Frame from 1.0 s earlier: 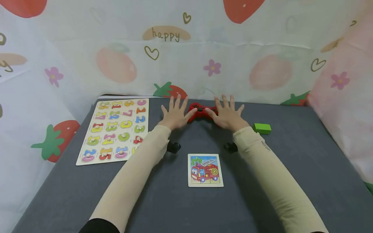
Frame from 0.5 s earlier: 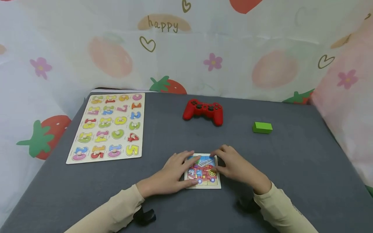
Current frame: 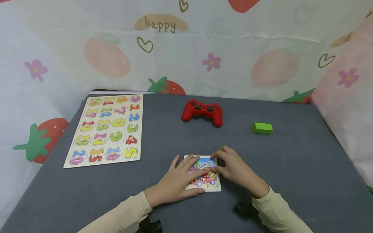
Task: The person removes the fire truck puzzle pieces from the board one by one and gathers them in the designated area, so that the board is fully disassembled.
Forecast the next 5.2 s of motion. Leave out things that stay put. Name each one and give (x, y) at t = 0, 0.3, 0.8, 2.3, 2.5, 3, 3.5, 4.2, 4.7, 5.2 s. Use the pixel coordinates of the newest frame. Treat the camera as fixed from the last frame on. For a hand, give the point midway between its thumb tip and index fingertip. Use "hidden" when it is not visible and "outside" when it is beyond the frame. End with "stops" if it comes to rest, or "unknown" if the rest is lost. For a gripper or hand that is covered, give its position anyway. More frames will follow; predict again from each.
blue corner puzzle piece with ladder: (210, 163) (210, 163) (210, 163) (249, 153) (253, 153) stops
left hand: (203, 175) (203, 175) (202, 175) (202, 176) (202, 176) (202, 175) (201, 173) (199, 169) (202, 178) unknown
right hand: (207, 161) (207, 160) (208, 160) (243, 145) (247, 146) (246, 147) (238, 148) (208, 166) stops

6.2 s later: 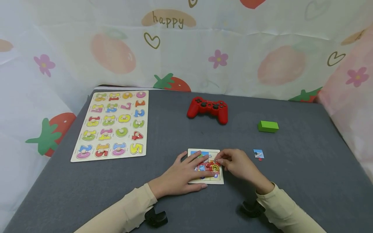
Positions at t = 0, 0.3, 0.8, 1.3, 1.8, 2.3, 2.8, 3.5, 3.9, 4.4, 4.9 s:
red puzzle piece with yellow hose arc: (214, 166) (225, 163) (260, 167) stops
right hand: (213, 158) (223, 156) (255, 158) (257, 159) (256, 164) (255, 164) (220, 170) (213, 170) stops

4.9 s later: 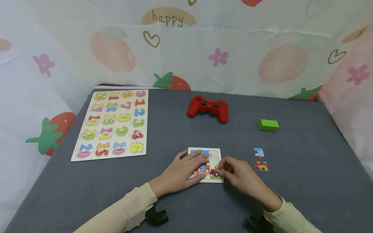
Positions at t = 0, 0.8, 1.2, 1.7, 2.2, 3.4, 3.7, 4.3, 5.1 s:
corner puzzle piece with rear wheel: (215, 173) (268, 183) stops
left hand: (204, 165) (203, 166) (203, 166) (203, 165) (200, 160) (199, 159) (198, 158) (197, 154) (195, 152)
right hand: (215, 168) (262, 176) (261, 174) (261, 175) (258, 172) (205, 155) (205, 155) (205, 154) (205, 150)

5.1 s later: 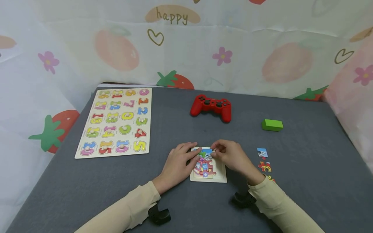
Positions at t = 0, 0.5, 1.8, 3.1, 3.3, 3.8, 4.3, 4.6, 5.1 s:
blue puzzle piece with green tab: (207, 153) (219, 147) (247, 151) stops
left hand: (198, 151) (198, 151) (198, 151) (200, 154) (200, 154) (200, 154) (202, 157) stops
right hand: (208, 150) (219, 145) (242, 149) (207, 160) (206, 160) (206, 160) (206, 158) (207, 156) (208, 155)

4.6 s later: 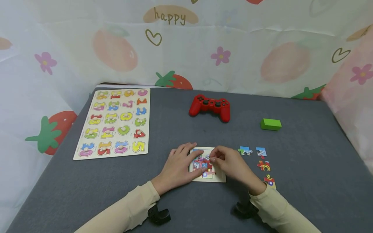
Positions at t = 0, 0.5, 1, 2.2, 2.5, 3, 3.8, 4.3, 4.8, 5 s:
red and blue truck body puzzle piece: (206, 164) (207, 164) (222, 154) (248, 165) stops
red puzzle piece with front wheel: (207, 175) (207, 175) (207, 175) (207, 175) (207, 175) (207, 175) (206, 174) (206, 173) (215, 170) (235, 172)
right hand: (206, 156) (207, 155) (221, 148) (244, 162) (243, 163) (228, 165) (206, 169) (207, 168) (217, 164) (234, 166)

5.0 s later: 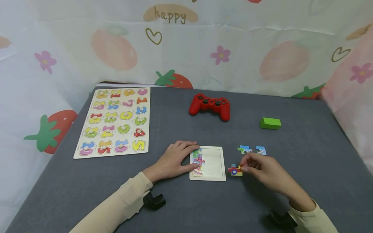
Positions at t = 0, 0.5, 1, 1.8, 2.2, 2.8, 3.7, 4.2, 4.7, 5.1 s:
red puzzle piece with front wheel: (235, 171) (251, 182) (249, 181) hidden hidden hidden (250, 180) stops
corner puzzle piece with green tree: (197, 153) (197, 153) (197, 153) (197, 153) (197, 153) (197, 152) (232, 146) (230, 149) stops
right hand: (234, 165) (248, 174) (246, 174) (203, 154) (197, 153) (197, 153) (231, 147) (229, 149) (228, 146) (230, 143)

